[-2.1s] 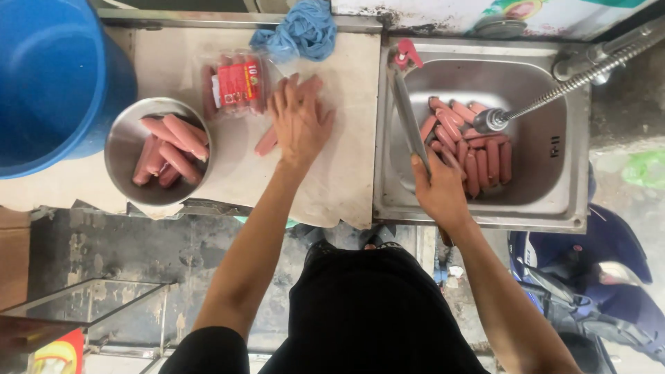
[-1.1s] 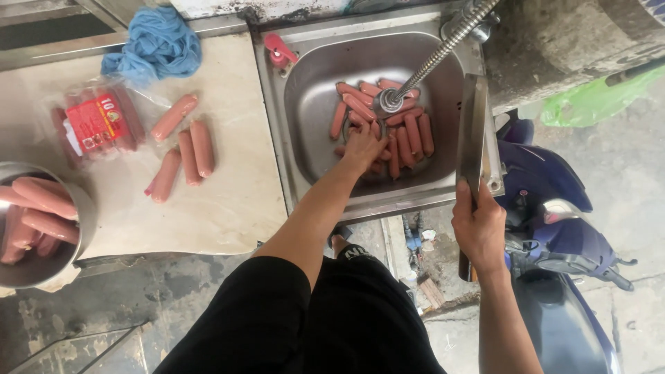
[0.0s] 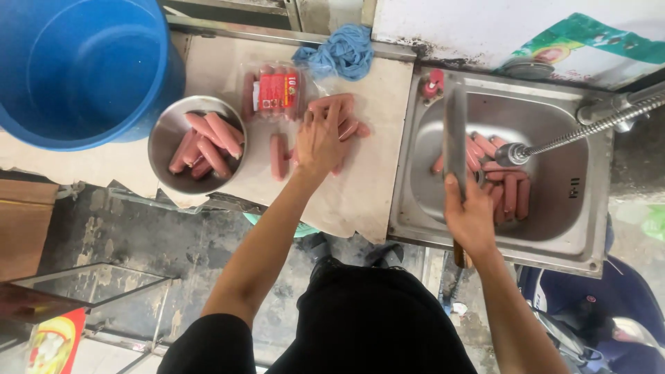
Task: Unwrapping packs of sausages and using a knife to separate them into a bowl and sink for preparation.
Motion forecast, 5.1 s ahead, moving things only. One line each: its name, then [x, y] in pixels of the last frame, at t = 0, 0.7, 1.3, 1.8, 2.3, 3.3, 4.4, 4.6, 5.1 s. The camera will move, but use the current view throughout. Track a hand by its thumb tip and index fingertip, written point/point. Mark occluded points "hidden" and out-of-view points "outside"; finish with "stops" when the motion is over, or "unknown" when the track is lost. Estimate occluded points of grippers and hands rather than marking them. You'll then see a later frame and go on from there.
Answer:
large steel cleaver: [455, 140] [397, 151] [408, 158] [390, 162] [379, 162] [367, 171] [371, 158] [367, 155] [365, 172]
left hand: [349, 138]/[338, 106] [339, 139]/[337, 133] [346, 148]/[348, 139] [363, 171]/[364, 156] [371, 181]/[373, 177] [365, 191]/[367, 183] [364, 177]/[366, 171] [364, 181]/[366, 175] [363, 188]/[364, 183]
right hand: [443, 180]/[448, 172] [400, 184]/[404, 180] [410, 192]/[412, 184] [397, 196]/[400, 183] [390, 198]/[391, 180] [383, 210]/[380, 189] [385, 195]/[384, 177] [382, 193]/[380, 175] [381, 209]/[380, 191]

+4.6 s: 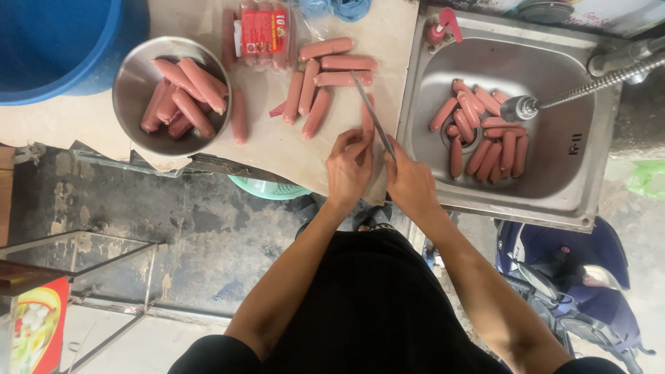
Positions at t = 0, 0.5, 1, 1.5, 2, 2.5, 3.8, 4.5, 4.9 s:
large steel cleaver: [373, 114] [371, 133] [406, 107] [383, 113] [375, 121] [370, 129] [367, 125] [358, 123] [355, 137]
pink sausage: [368, 117] [368, 119] [175, 124] stops
pink sausage: [316, 113] [316, 113] [327, 109] [325, 119] [364, 125] [361, 124] [350, 128] stops
left hand: [370, 143]/[372, 137] [369, 151]/[370, 146] [340, 118]/[326, 115] [329, 133]/[328, 114] [365, 141]/[368, 128] [363, 150]/[364, 144] [355, 137]/[356, 130] [355, 149]/[355, 141] [354, 151]/[354, 141]
right hand: [390, 156]/[387, 137] [389, 173]/[387, 154] [409, 151]/[416, 144] [388, 156]/[396, 143] [386, 157]/[386, 138] [388, 166]/[386, 146] [385, 163]/[382, 145] [377, 161]/[374, 143] [375, 174]/[372, 155]

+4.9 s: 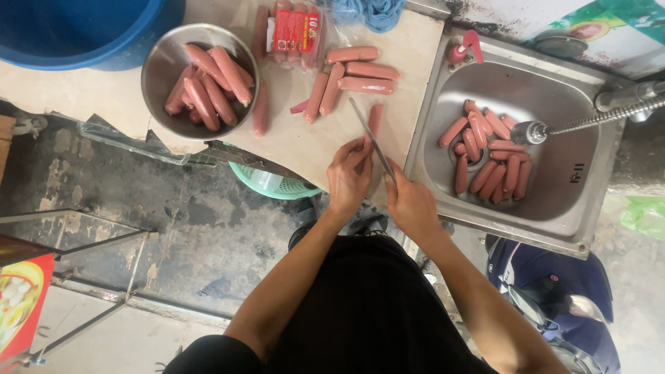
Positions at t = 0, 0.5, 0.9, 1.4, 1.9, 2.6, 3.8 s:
large steel cleaver: [372, 139] [402, 117] [397, 118] [404, 128] [375, 105] [397, 137] [374, 132]
pink sausage: [372, 127] [236, 90] stops
pink sausage: [331, 88] [331, 88] [332, 90] [344, 135] [334, 140] [378, 123] [380, 118]
left hand: [370, 153]/[371, 143] [355, 127]/[344, 119] [336, 96]/[329, 77] [354, 153]/[354, 137] [340, 150]/[330, 133] [380, 131]/[376, 119] [369, 150]/[373, 145]
right hand: [387, 178]/[386, 159] [404, 160]/[410, 150] [399, 157]/[405, 146] [409, 169]/[410, 157] [387, 148]/[386, 132] [403, 173]/[406, 158] [386, 177]/[385, 154]

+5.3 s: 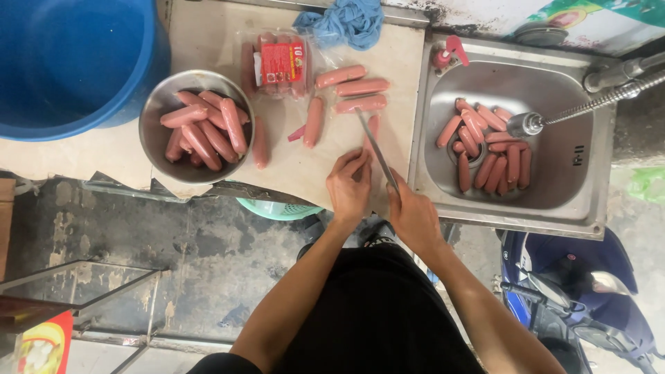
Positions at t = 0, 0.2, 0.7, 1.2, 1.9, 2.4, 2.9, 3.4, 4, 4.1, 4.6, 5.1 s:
large steel cleaver: [377, 149] [374, 148] [401, 139] [346, 94] [285, 95] hidden hidden hidden hidden hidden hidden hidden
steel bowl of sausages: [196, 127] [196, 127] [196, 127] [196, 127] [194, 153] outside outside outside outside outside outside outside
pink sausage: [371, 137] [372, 138] [378, 140] [228, 122] outside stops
left hand: [368, 160]/[367, 153] [368, 162]/[368, 153] [381, 146]/[367, 136] [241, 131]/[226, 131] [170, 201]/[173, 188] outside outside outside outside outside outside outside
right hand: [393, 188]/[389, 169] [388, 188]/[384, 166] [403, 179]/[408, 165] [359, 145]/[373, 108] [262, 141]/[264, 117] unknown

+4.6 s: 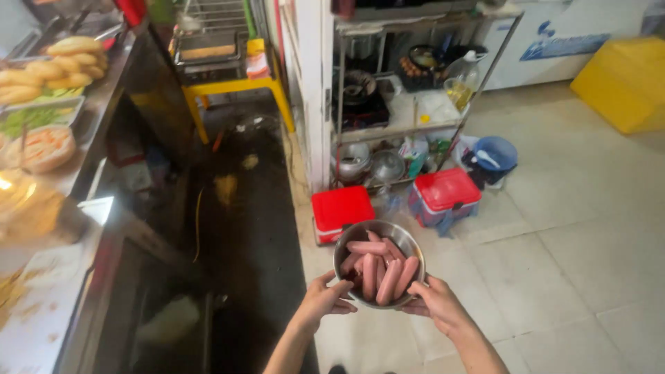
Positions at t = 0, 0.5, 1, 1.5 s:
steel bowl of sausages: [379, 264] [372, 137] [283, 124] [208, 112]
left hand: [354, 280]/[354, 274] [308, 155]/[308, 146] [222, 149]/[228, 145] [198, 130]/[193, 128]
right hand: [411, 287]/[408, 286] [390, 152]/[391, 152] [303, 127]/[304, 127] [268, 98]/[264, 99]

